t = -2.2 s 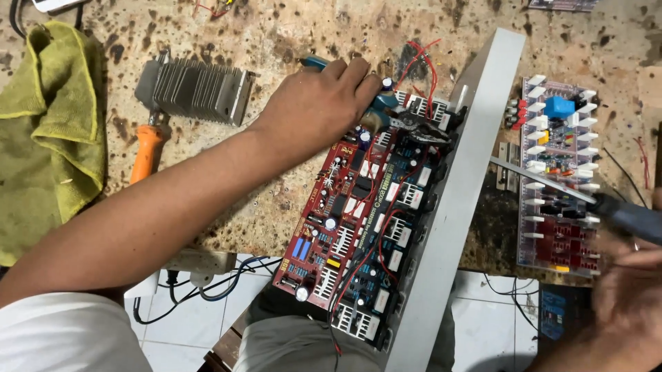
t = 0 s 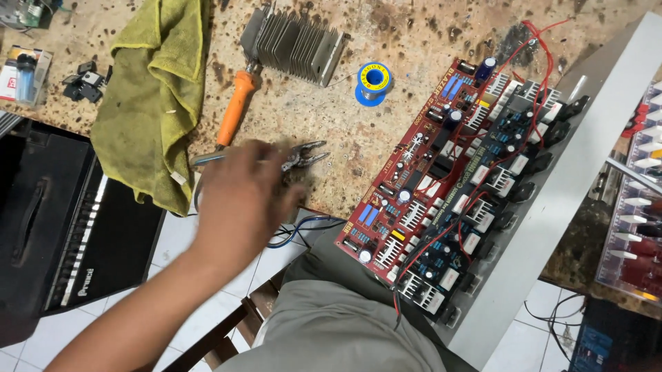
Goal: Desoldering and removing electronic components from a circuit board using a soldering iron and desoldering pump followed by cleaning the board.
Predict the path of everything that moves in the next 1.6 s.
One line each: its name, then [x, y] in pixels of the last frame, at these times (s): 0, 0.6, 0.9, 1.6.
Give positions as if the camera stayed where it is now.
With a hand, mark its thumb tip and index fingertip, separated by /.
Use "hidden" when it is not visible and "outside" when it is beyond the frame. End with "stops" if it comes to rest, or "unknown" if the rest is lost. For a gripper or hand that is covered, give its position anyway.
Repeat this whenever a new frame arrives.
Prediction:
left hand: [303, 196]/[295, 153] [362, 187]/[351, 181] [483, 189]/[480, 149] [584, 136]/[596, 130]

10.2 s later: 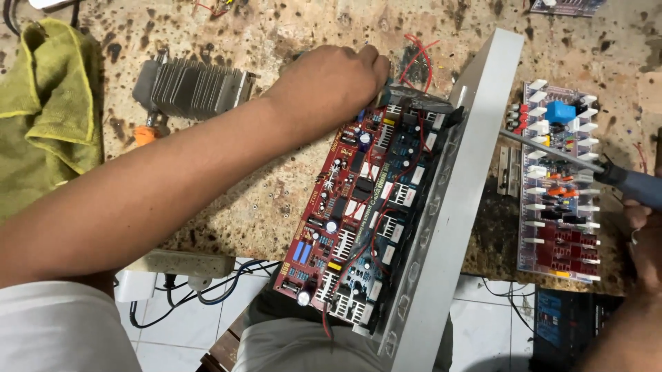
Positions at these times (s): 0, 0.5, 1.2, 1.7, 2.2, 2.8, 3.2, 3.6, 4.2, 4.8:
blue-handled pliers: [393, 96] [227, 181] [209, 239] [316, 308] [568, 346] [656, 134] [659, 139] stops
dark-handled screwdriver: [605, 170] [591, 181] [561, 204] hidden hidden hidden hidden hidden hidden hidden
long dark blue circuit board with red wires: [387, 215] [387, 215] [387, 215] [387, 215] [387, 215] [387, 215] [387, 215] [385, 211] [384, 210] [307, 224]
left hand: [346, 81]/[361, 76] [204, 176]/[213, 180] [227, 264]/[219, 258] [306, 294]/[344, 309] outside/[401, 266] [334, 292]/[322, 245] [382, 239]/[356, 188] [396, 223]/[364, 175] [382, 207]/[366, 173] [283, 238]/[301, 171]

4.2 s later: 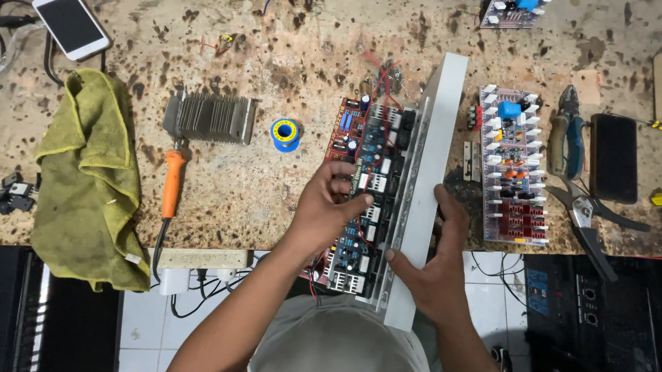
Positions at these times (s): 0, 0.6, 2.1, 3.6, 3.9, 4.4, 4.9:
long dark blue circuit board with red wires: [370, 199] [313, 213] [199, 311] [228, 272] [233, 271] [228, 295] [214, 323]
long aluminium heatsink with red circuit board: [408, 193] [405, 197] [357, 251] [364, 232] [370, 233] [376, 231] [380, 231]
left hand: [369, 198]/[355, 172] [297, 224]/[304, 175] [179, 312]/[203, 236] [208, 302]/[232, 234] [213, 302]/[236, 242] [207, 320]/[232, 239] [211, 345]/[242, 307]
right hand: [391, 246]/[438, 190] [391, 248]/[438, 193] [373, 324]/[410, 281] [378, 320]/[398, 279] [382, 318]/[401, 276] [383, 316]/[404, 271] [385, 315]/[404, 272]

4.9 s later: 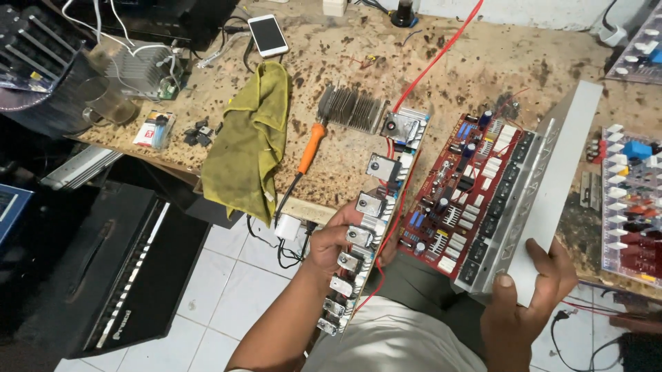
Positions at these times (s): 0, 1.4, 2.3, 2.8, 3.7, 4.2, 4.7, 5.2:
long dark blue circuit board with red wires: [372, 217] [369, 205] [405, 211] [382, 219] [340, 224] [338, 220] [338, 221] [336, 228]
left hand: [356, 243]/[387, 221] [342, 226]/[414, 191] [373, 253]/[362, 200] [385, 257]/[359, 200] [345, 267]/[313, 183] [320, 249]/[309, 181] [315, 240]/[314, 182] [338, 273]/[318, 202]
right hand: [508, 276]/[527, 246] [504, 272]/[526, 241] [494, 309]/[436, 297] [490, 292]/[422, 299] [473, 284]/[469, 244] [467, 284]/[461, 237] [464, 289]/[454, 246] [447, 279]/[460, 265]

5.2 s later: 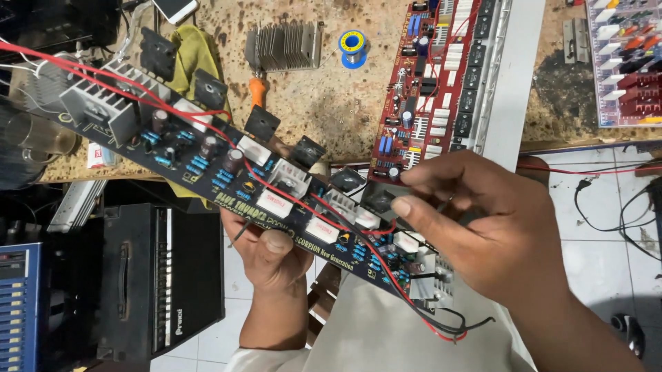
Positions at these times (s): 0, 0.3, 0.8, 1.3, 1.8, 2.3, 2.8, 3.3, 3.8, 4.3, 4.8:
long dark blue circuit board with red wires: [264, 191] [272, 187] [279, 189] [293, 174] [311, 172] [316, 170] [321, 171] [330, 174] [332, 172] [343, 182] [351, 179]
left hand: [280, 237]/[245, 168] [289, 236]/[252, 165] [300, 240]/[270, 168] [283, 202]/[300, 150] [285, 188]/[346, 153] [287, 186]/[356, 156] [302, 202]/[326, 151] [306, 196]/[335, 153] [310, 198]/[334, 149] [319, 204]/[348, 154] [329, 204]/[353, 151]
right hand: [403, 203]/[412, 184] [409, 191]/[409, 184] [405, 185]/[403, 188] [373, 194]/[379, 195] [385, 199]/[393, 202] [388, 209]/[396, 212] [382, 205]/[397, 191] [395, 179]/[405, 196] [398, 178]/[408, 174] [412, 157]/[412, 170] [426, 147]/[420, 124]

